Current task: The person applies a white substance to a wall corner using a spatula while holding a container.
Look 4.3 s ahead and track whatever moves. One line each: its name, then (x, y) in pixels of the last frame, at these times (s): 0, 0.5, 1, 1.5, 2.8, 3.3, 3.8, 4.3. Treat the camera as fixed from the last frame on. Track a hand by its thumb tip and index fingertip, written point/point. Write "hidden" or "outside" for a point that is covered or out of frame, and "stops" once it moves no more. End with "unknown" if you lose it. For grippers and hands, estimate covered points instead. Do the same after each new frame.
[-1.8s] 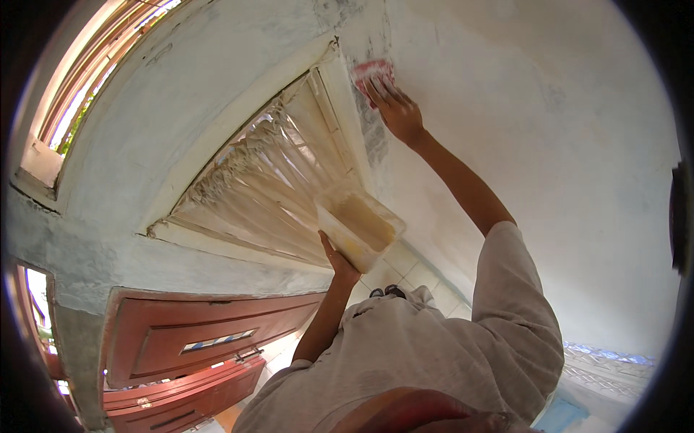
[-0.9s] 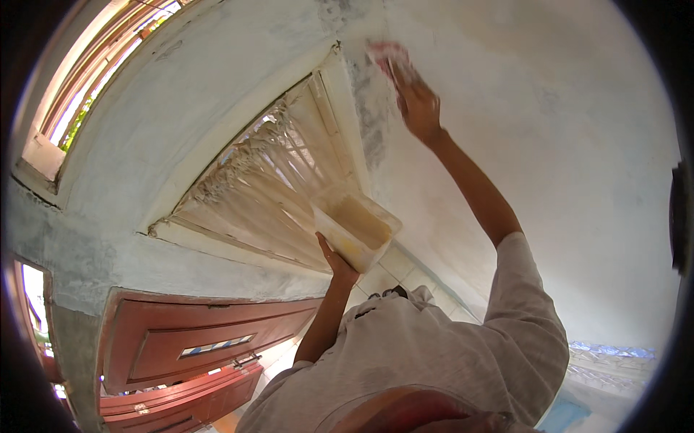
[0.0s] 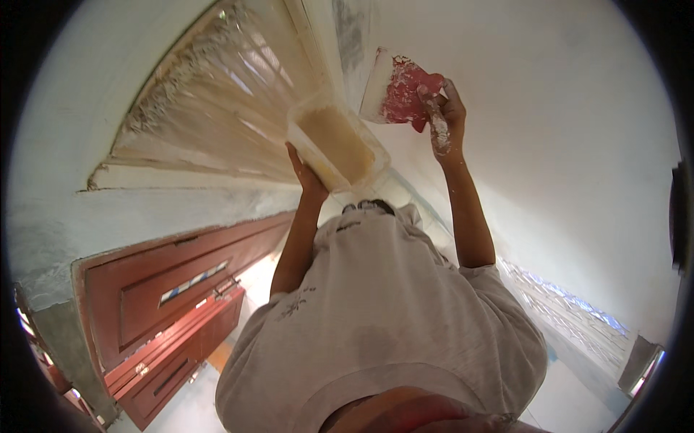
red plastic spatula: (401, 92) (363, 160) (363, 152) (366, 166) (444, 11) outside outside outside
translucent rectangular plastic container: (337, 146) (353, 152) (345, 161) (354, 156) (355, 111) (375, 88) (369, 113) (352, 121)
left hand: (288, 145)/(313, 129) (308, 154)/(334, 138) (305, 160)/(331, 142) (308, 154)/(336, 139) (318, 114)/(346, 100) (332, 93)/(364, 84) (326, 114)/(358, 108) (313, 129)/(345, 117)
right hand: (421, 92)/(423, 82) (360, 168)/(360, 154) (365, 159)/(371, 154) (373, 168)/(381, 164) (463, 27)/(461, 10) outside outside outside

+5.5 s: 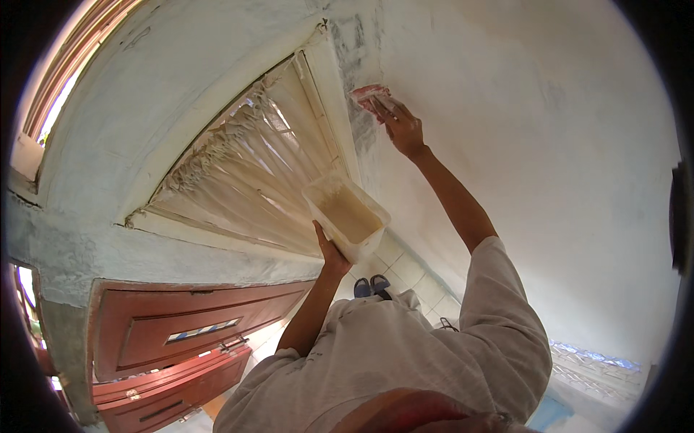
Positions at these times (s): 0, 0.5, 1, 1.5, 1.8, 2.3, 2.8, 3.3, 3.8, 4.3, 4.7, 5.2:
red plastic spatula: (372, 97) (362, 57) (380, 82) (363, 78) (377, 115) (365, 64) (383, 98) (376, 90) (365, 89) (387, 85) (396, 80) (377, 108)
translucent rectangular plastic container: (347, 214) (345, 218) (341, 216) (348, 217) (345, 220) (349, 216) (342, 219) (340, 219) (338, 221) (337, 219) (337, 225) (342, 225)
right hand: (388, 117)/(372, 97) (369, 81)/(357, 62) (390, 109)/(380, 87) (371, 99)/(359, 82) (389, 131)/(376, 116) (376, 91)/(360, 71) (393, 122)/(385, 103) (380, 93)/(385, 91) (368, 95)/(376, 96) (389, 89)/(394, 91) (398, 81)/(400, 79) (376, 105)/(376, 94)

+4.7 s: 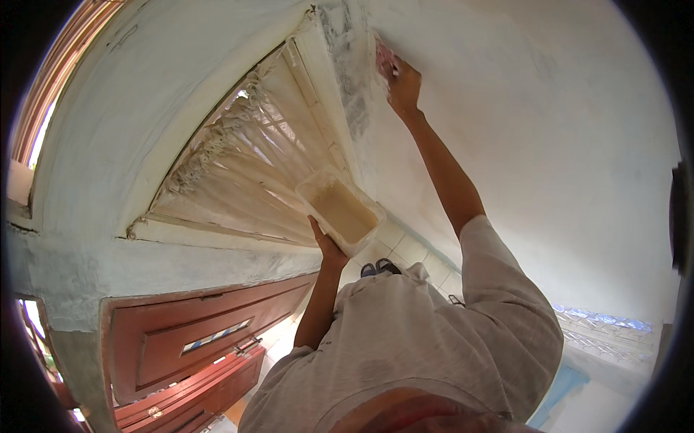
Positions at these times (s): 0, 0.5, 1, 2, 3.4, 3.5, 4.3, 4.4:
red plastic spatula: (385, 61) (369, 90) (375, 68) (393, 81) outside outside outside outside
translucent rectangular plastic container: (340, 211) (345, 211) (340, 209) (336, 212) (345, 200) (344, 200) (350, 198) (352, 197)
left hand: (311, 218)/(336, 204) (315, 214)/(340, 203) (312, 216)/(337, 202) (307, 220)/(330, 206) (312, 208)/(339, 193) (311, 208)/(339, 194) (316, 205)/(345, 192) (318, 205)/(346, 193)
right hand: (388, 61)/(389, 60) (369, 86)/(367, 76) (376, 70)/(379, 67) (395, 85)/(399, 86) outside outside outside outside

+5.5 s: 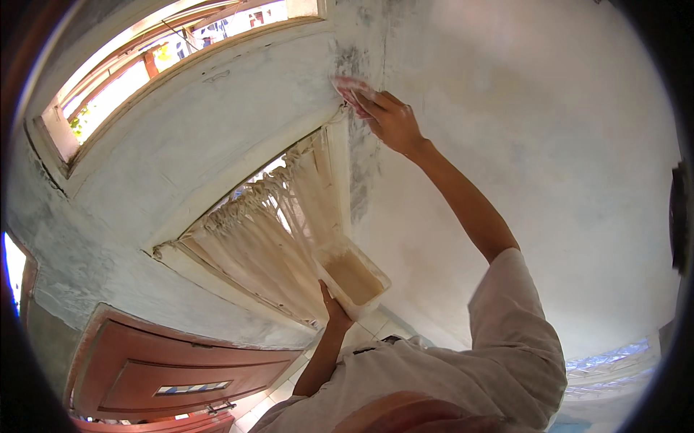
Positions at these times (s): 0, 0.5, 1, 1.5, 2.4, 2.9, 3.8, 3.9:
red plastic spatula: (354, 92) (361, 38) outside outside outside (369, 125) (409, 99) (410, 73)
right hand: (372, 111)/(359, 92) (379, 65)/(359, 40) (403, 3)/(410, 9) (407, 11)/(406, 13) outside (393, 134)/(378, 115) (407, 107)/(402, 88) (407, 84)/(403, 62)

